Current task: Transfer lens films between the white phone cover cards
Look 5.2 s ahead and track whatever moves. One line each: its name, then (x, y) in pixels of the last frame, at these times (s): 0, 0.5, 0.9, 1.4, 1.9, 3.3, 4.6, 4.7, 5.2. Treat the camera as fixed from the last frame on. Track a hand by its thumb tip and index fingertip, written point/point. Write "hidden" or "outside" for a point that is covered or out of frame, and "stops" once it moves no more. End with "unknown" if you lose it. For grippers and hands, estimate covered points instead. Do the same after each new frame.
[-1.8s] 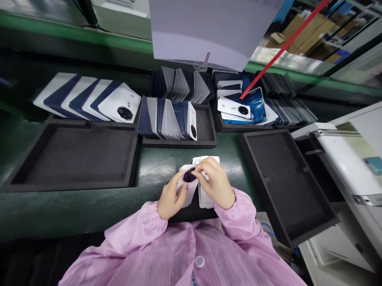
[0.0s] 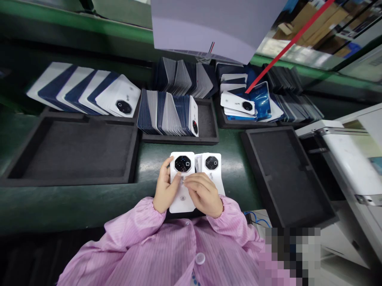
white phone back cover: (182, 182) (183, 183) (199, 180) (216, 177) (216, 173) stops
clear lens film: hidden hidden hidden hidden (191, 171) (183, 181) (181, 180) stops

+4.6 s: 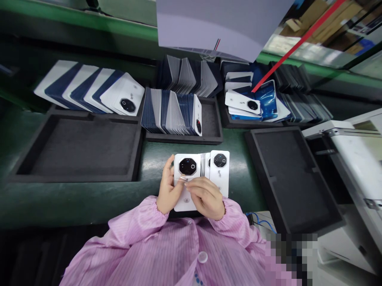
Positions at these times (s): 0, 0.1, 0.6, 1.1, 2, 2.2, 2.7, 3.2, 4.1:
white phone back cover: (187, 183) (187, 183) (187, 183) (206, 179) (220, 175) stops
clear lens film: hidden hidden hidden hidden (195, 171) (196, 174) (189, 183) stops
left hand: (185, 175)/(173, 155) (184, 175)/(173, 155) (185, 175)/(173, 155) (184, 174)/(173, 156) (190, 181)/(184, 160) (191, 184)/(190, 164) (187, 174)/(175, 154) stops
right hand: (192, 191)/(185, 191) (193, 190)/(185, 191) (195, 187)/(188, 185) (211, 173)/(211, 169) (200, 169)/(199, 166) (200, 169)/(201, 168) (191, 188)/(186, 191) (191, 193)/(183, 194) (192, 191)/(184, 192)

